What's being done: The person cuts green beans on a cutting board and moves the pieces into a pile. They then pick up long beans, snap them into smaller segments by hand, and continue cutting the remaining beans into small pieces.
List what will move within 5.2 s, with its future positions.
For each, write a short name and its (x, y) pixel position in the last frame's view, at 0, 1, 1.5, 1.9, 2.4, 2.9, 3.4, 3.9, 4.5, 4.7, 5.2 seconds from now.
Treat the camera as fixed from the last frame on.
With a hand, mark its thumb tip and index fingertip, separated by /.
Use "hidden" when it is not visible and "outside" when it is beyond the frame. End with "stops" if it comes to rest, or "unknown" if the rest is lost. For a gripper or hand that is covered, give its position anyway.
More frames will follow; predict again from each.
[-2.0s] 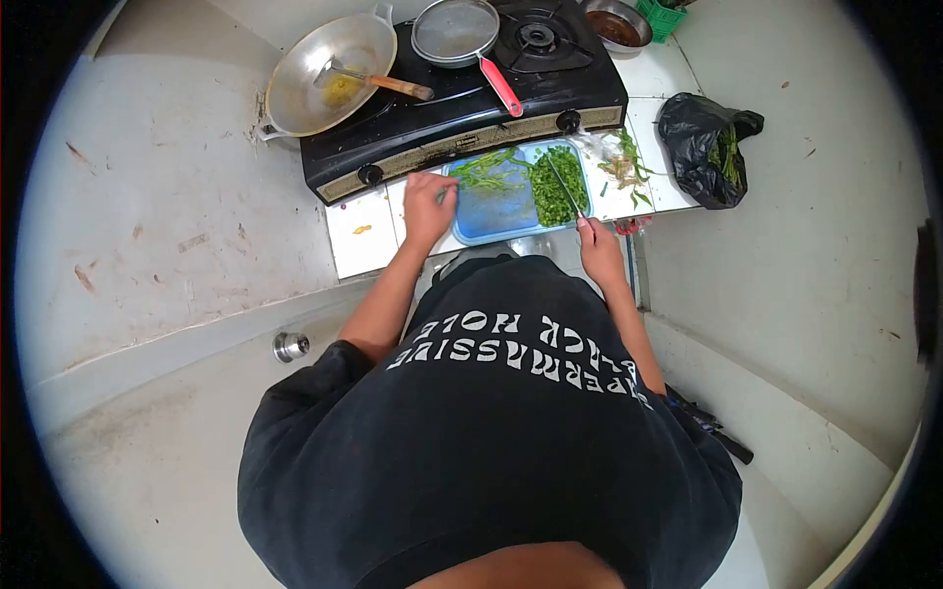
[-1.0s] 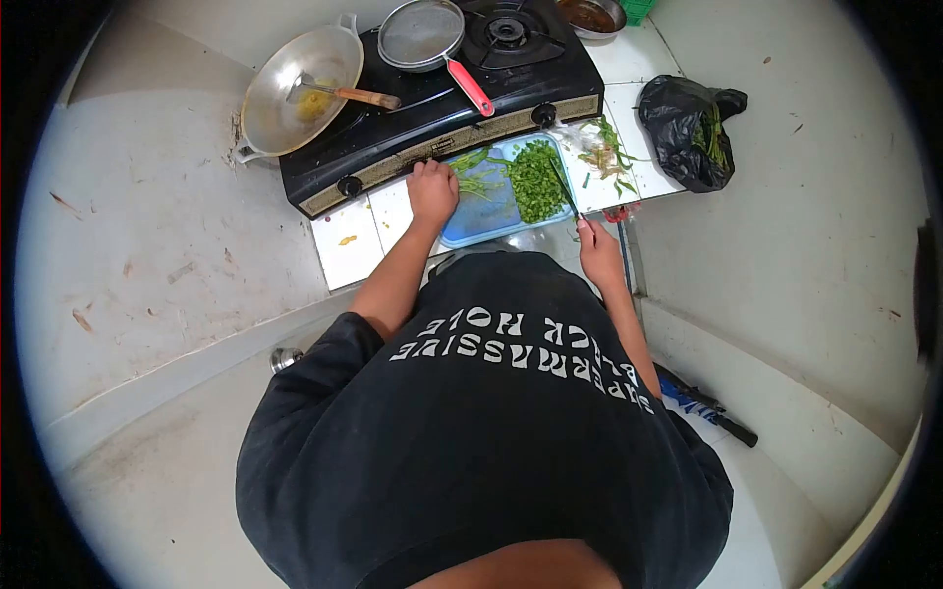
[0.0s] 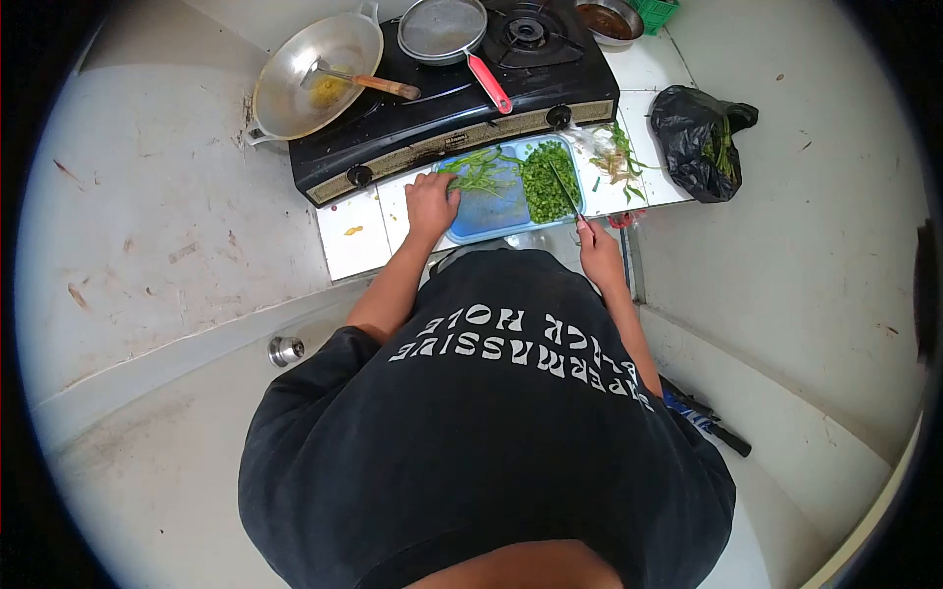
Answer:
left hand: (457, 194)/(452, 180) (427, 180)/(421, 177) (499, 199)/(496, 190) (489, 199)/(490, 193) (477, 197)/(479, 188) (484, 204)/(484, 196) (475, 176)/(481, 170) (472, 161)/(470, 157) (464, 207)/(465, 200) (481, 218)/(484, 203) (488, 225)/(488, 210)

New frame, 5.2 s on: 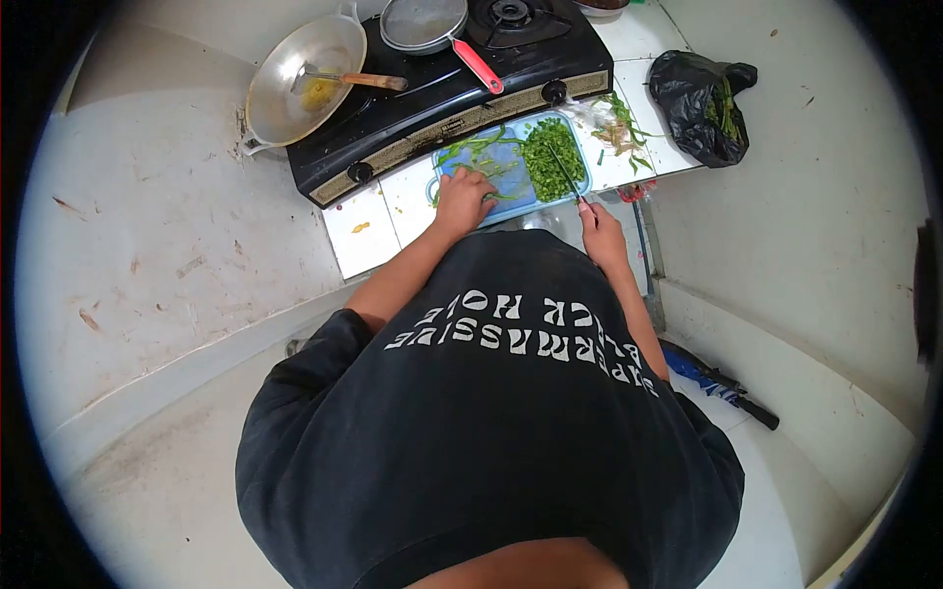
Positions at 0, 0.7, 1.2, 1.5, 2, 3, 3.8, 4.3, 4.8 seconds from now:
left hand: (494, 208)/(492, 193) (487, 191)/(483, 176) (480, 151)/(478, 144) (474, 151)/(469, 135) (482, 163)/(481, 154) (473, 190)/(483, 165) (496, 195)/(496, 192) (490, 195)/(491, 191) (499, 217)/(508, 206)

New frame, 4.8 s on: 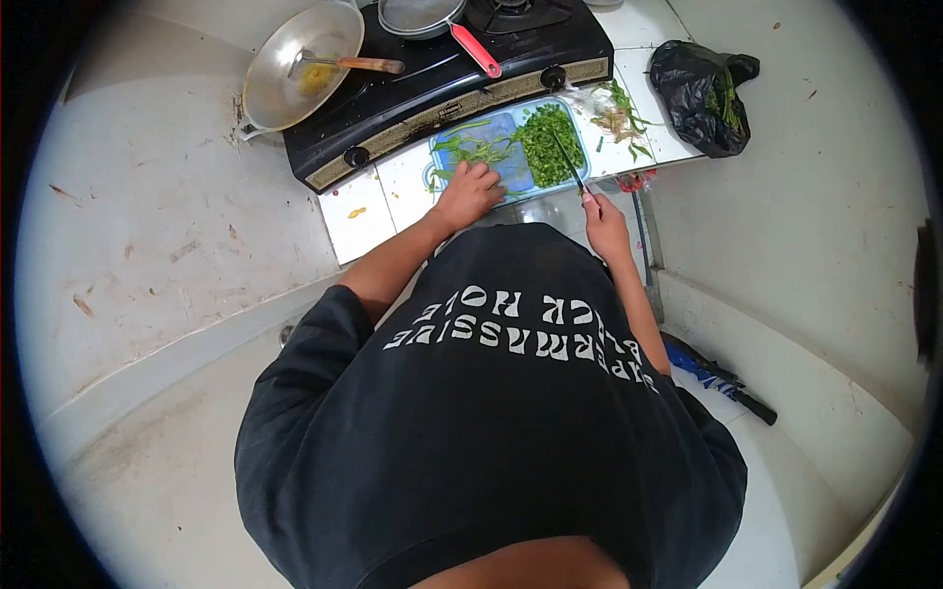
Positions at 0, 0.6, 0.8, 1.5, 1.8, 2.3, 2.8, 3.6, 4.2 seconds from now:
kitchen knife with reddish handle: (575, 174) (579, 184) (582, 183) (575, 178) (578, 175) (575, 177) (574, 184) (578, 193) (586, 193)
left hand: (496, 202)/(505, 191) (501, 206)/(510, 196) (501, 206)/(510, 197) (489, 198)/(490, 193) (497, 167)/(496, 158) (469, 168)/(463, 167) (473, 186)/(474, 177) (468, 182)/(469, 177) (490, 177)/(476, 161)
right hand: (586, 196)/(586, 204) (592, 206)/(591, 215) (593, 205)/(593, 215) (588, 199)/(588, 209) (590, 198)/(590, 207) (587, 200)/(587, 208) (585, 207)/(585, 215) (587, 216)/(588, 223) (596, 216)/(596, 225)

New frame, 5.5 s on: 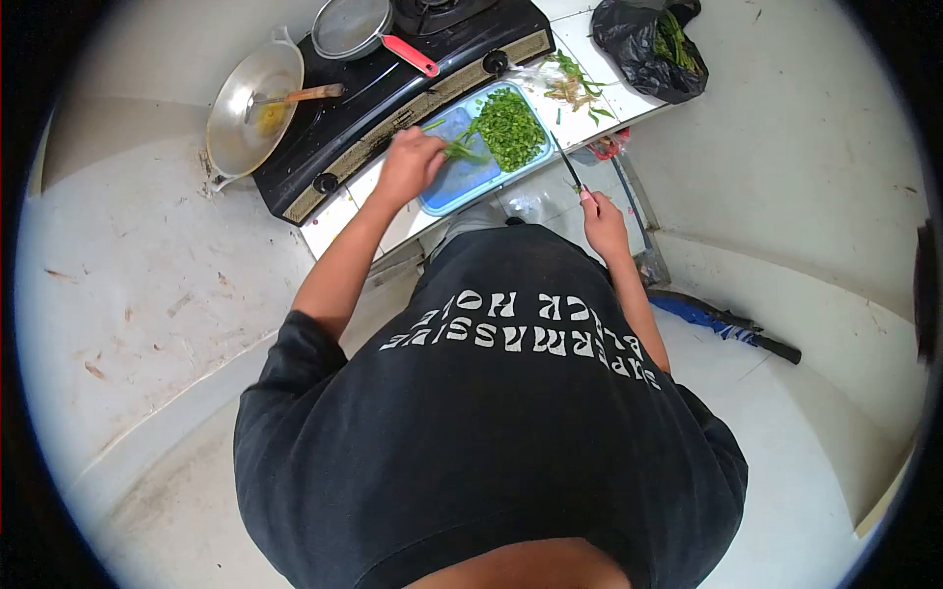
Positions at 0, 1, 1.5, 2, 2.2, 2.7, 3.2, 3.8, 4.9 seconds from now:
kitchen knife with reddish handle: (573, 172) (528, 182) (499, 183) (521, 172) (499, 171) (496, 183) (503, 183) (531, 158) (500, 173)
bunch of long green beans: (455, 149) (435, 154) stops
left hand: (443, 161)/(448, 149) (454, 175)/(451, 169) (458, 165)/(455, 157) (447, 175)/(444, 169) (454, 173)/(452, 168) (468, 175)/(463, 163) stops
right hand: (584, 194)/(585, 201) (539, 195)/(548, 199) (511, 194)/(524, 197) (531, 188)/(543, 192) (515, 190)/(529, 193) (511, 202)/(526, 209) (520, 191)/(527, 208) (550, 176)/(550, 192) (520, 195)/(524, 203)

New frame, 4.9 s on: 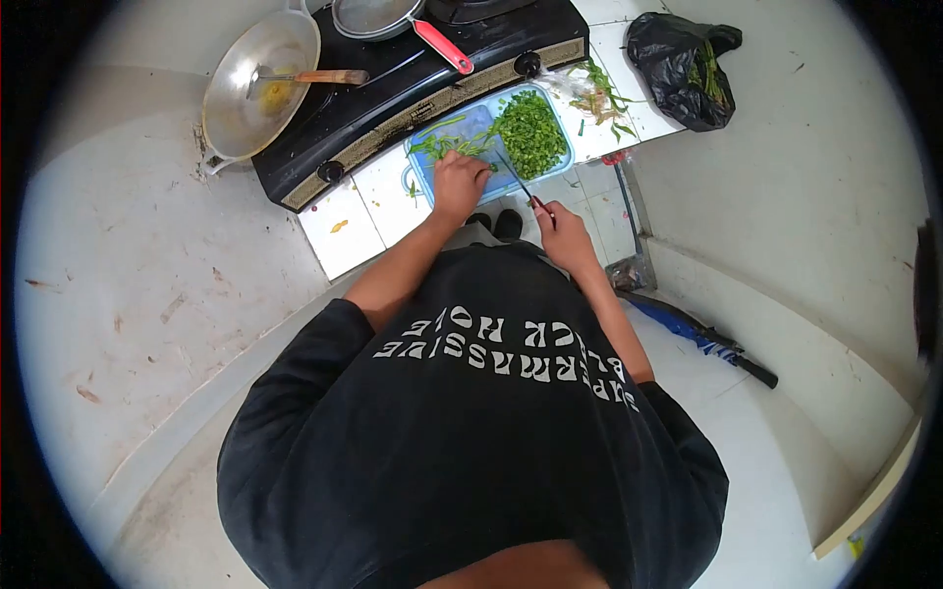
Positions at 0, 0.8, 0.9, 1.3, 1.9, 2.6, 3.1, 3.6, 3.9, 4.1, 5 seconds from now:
right hand: (540, 209)/(542, 216) (518, 210)/(525, 214) (518, 210)/(526, 214) (515, 207)/(524, 213) (519, 205)/(528, 213) (510, 209)/(519, 216) (523, 202)/(531, 212) (515, 213)/(524, 223) (513, 201)/(523, 211) (516, 216)/(525, 227) (512, 208)/(521, 219)

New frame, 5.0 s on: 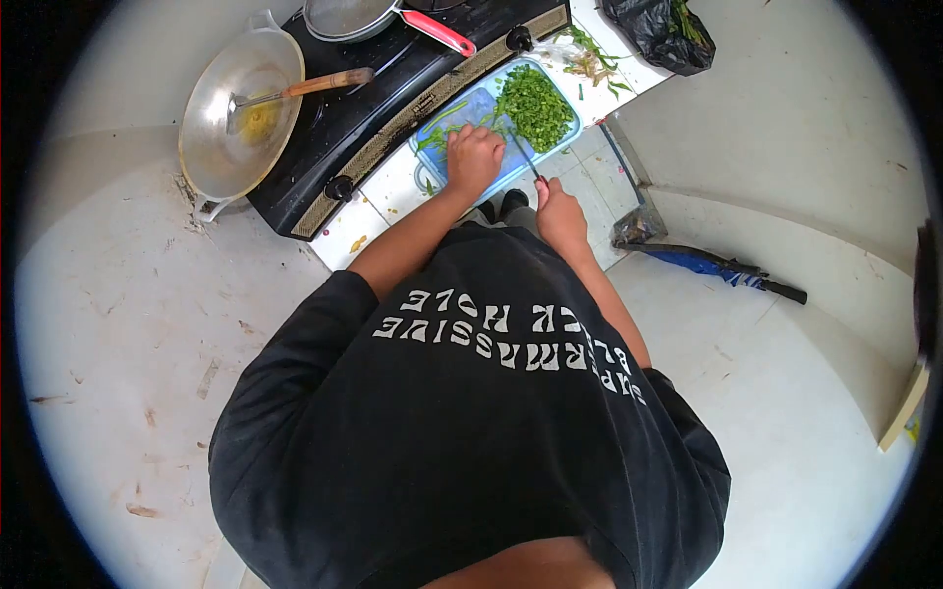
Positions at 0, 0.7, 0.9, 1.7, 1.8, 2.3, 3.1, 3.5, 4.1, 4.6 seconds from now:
right hand: (540, 183)/(549, 193) (534, 186)/(541, 193) (540, 185)/(545, 193) (534, 187)/(543, 194) (538, 192)/(546, 200) (540, 185)/(547, 191) (554, 173)/(561, 184) (547, 177)/(557, 184) (561, 181)/(570, 185) (543, 179)/(555, 182)

